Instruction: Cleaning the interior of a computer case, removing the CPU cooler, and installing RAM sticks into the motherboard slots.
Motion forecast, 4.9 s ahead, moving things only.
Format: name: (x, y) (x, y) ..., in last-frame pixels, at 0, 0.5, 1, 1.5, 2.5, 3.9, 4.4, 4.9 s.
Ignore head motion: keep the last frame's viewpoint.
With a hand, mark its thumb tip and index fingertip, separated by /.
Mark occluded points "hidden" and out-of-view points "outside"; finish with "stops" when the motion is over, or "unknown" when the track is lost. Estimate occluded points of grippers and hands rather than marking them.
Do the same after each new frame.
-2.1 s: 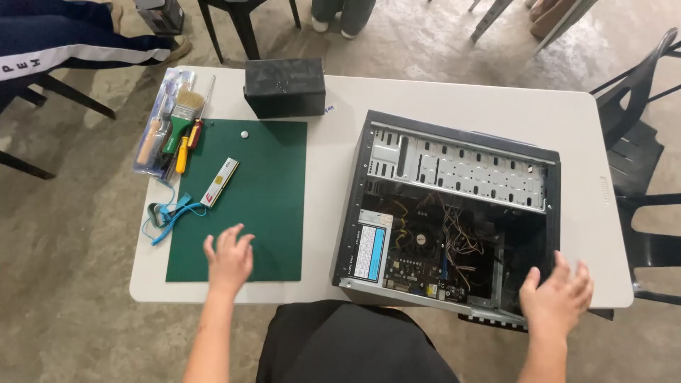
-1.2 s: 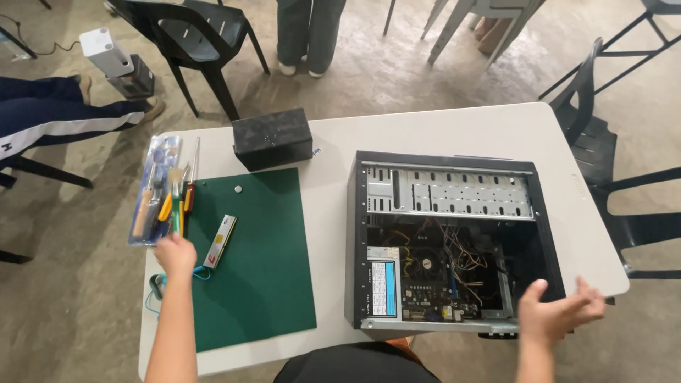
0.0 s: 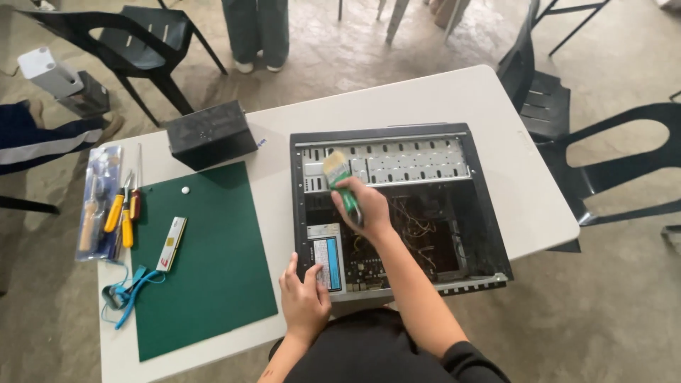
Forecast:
green-handled paintbrush: (344, 186) (348, 176) (374, 167) (332, 149) (329, 260) (486, 164) (514, 228) (521, 215)
left hand: (316, 283)/(318, 267) (313, 284)/(318, 264) (315, 283)/(318, 268) (273, 280)/(264, 263) (258, 291)/(262, 279) (336, 271)/(334, 257) stops
right hand: (335, 195)/(339, 191) (344, 179)/(344, 180) (372, 173)/(368, 168) (329, 157)/(324, 144) (354, 270)/(353, 274) (484, 162)/(479, 162) (500, 212)/(524, 227) (517, 224)/(508, 212)

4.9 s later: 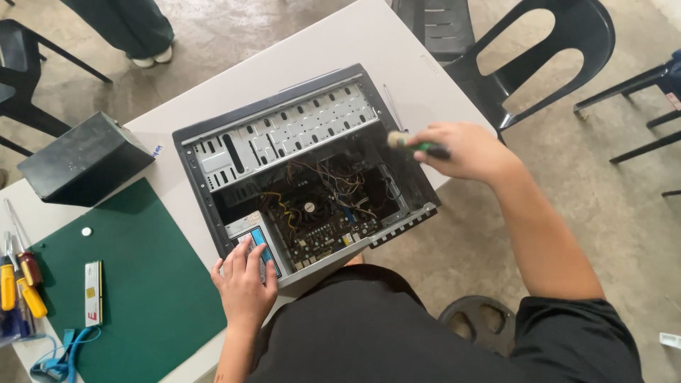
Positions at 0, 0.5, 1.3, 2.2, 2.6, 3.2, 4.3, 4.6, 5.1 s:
green-handled paintbrush: (417, 146) (441, 161) (339, 270) (371, 269) (335, 298) (338, 289) (186, 298) (186, 300) (182, 304)
left hand: (269, 263)/(264, 249) (268, 261)/(264, 248) (269, 261)/(265, 248) (271, 264)/(266, 251) (272, 266)/(266, 251) (271, 271)/(266, 253) (184, 300)/(182, 300) (183, 300)/(180, 302) (177, 303)/(175, 304)
right hand: (416, 156)/(408, 146) (453, 165)/(437, 167) (332, 279)/(334, 275) (357, 271)/(358, 266) (324, 308)/(323, 300) (331, 301)/(334, 288) (325, 225)/(298, 194) (324, 221)/(300, 189) (322, 218)/(300, 186)

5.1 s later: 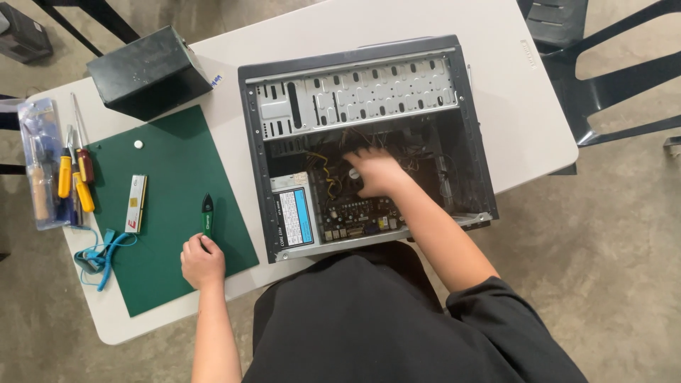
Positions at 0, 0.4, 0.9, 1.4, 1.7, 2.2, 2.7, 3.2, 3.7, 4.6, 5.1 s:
CPU cooler with fan and heatsink: (354, 174) (376, 177) (415, 151) (370, 170) (373, 148) (379, 145) (383, 148) (384, 148) (385, 147) (386, 143) (390, 141)
square CPU chip: hidden (345, 183) (345, 183) (345, 183) (345, 183) hidden hidden hidden hidden hidden (364, 182)
left hand: (204, 236)/(201, 236) (206, 238)/(192, 230) (258, 207)/(255, 194) (302, 211)/(299, 194) (325, 213)/(328, 194) (363, 181)/(360, 170) (363, 178)/(357, 169) (361, 181)/(357, 171) (361, 183)/(356, 167) (349, 182)/(347, 173) (374, 196)/(359, 178)
right hand: (361, 195)/(348, 156) (374, 174)/(362, 158) (443, 146)/(403, 148) (373, 196)/(370, 149) (372, 173)/(387, 130) (377, 167)/(387, 123) (377, 170)/(387, 126) (379, 171)/(387, 128) (378, 170)/(388, 127) (379, 165)/(393, 125) (380, 163)/(396, 125)

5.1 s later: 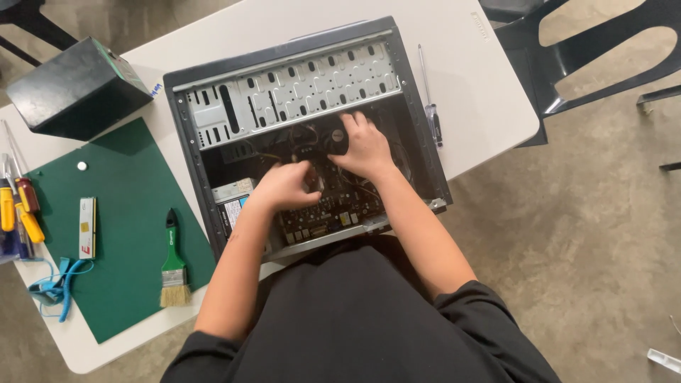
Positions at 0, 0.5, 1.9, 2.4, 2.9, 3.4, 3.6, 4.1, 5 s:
green-handled paintbrush: (173, 262) (173, 262) (173, 262) (173, 262) (175, 274) (167, 310) (311, 196) (302, 206) (357, 196)
CPU cooler with fan and heatsink: (336, 137) (314, 163) (154, 271) (119, 246) stops
square CPU chip: (312, 183) (225, 208) (127, 284) (129, 288) stops
left hand: (324, 196)/(310, 178) (217, 223)/(226, 188) (137, 289)/(115, 280) (133, 300)/(115, 285) (130, 307)/(90, 298) (74, 300)/(60, 289) (143, 239)/(140, 225) (247, 199)/(234, 185) (248, 196)/(238, 180)
right hand: (331, 161)/(342, 120) (322, 152)/(305, 146) (148, 267)/(171, 258) (121, 240)/(132, 221) (171, 251)/(164, 241) (221, 320)/(191, 291) (361, 258)/(343, 224) (312, 212)/(306, 206) (356, 202)/(356, 198)

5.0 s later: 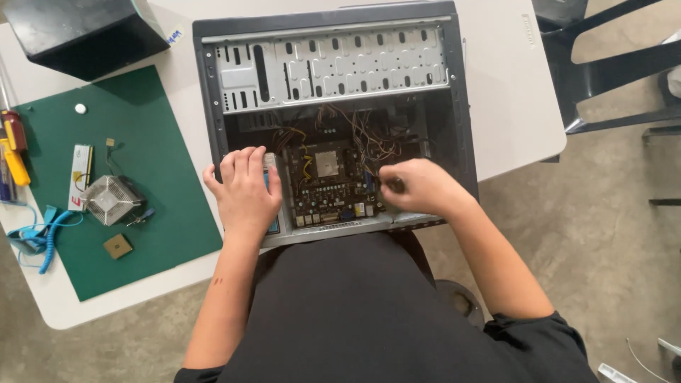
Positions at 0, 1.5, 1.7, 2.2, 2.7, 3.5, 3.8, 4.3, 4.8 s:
green-handled paintbrush: (387, 186) (367, 174) (367, 177) (340, 172) (322, 170) (325, 175) (335, 141) (325, 145) (335, 139)
right hand: (386, 193)/(385, 189) (370, 161)/(371, 164) (366, 163)/(366, 166) (334, 168)/(333, 166) (318, 161)/(317, 163) (322, 166)/(321, 167) (340, 150)/(334, 137) (332, 150)/(327, 140) (338, 150)/(336, 140)

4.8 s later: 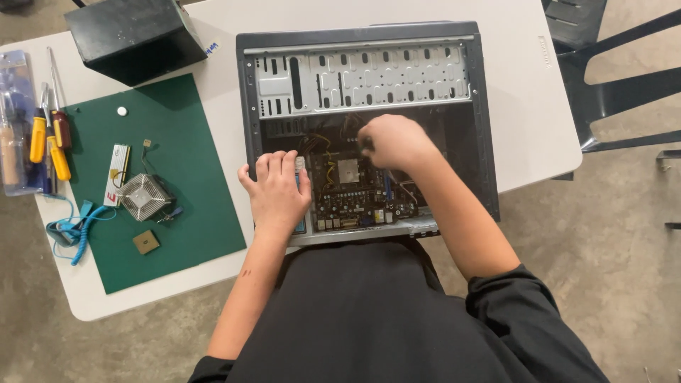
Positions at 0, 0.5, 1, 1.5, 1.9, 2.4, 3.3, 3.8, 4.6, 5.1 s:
green-handled paintbrush: (364, 146) (350, 148) (334, 156) (332, 158) (328, 160) (326, 162) (322, 169) (324, 163) (328, 160) (331, 154)
right hand: (366, 157)/(364, 147) (344, 158)/(341, 147) (325, 156)/(329, 155) (322, 156)/(329, 157) (317, 160)/(325, 161) (316, 158)/(325, 161) (323, 176)/(313, 162) (323, 172)/(314, 159) (319, 172)/(320, 162) (321, 166)/(323, 161)

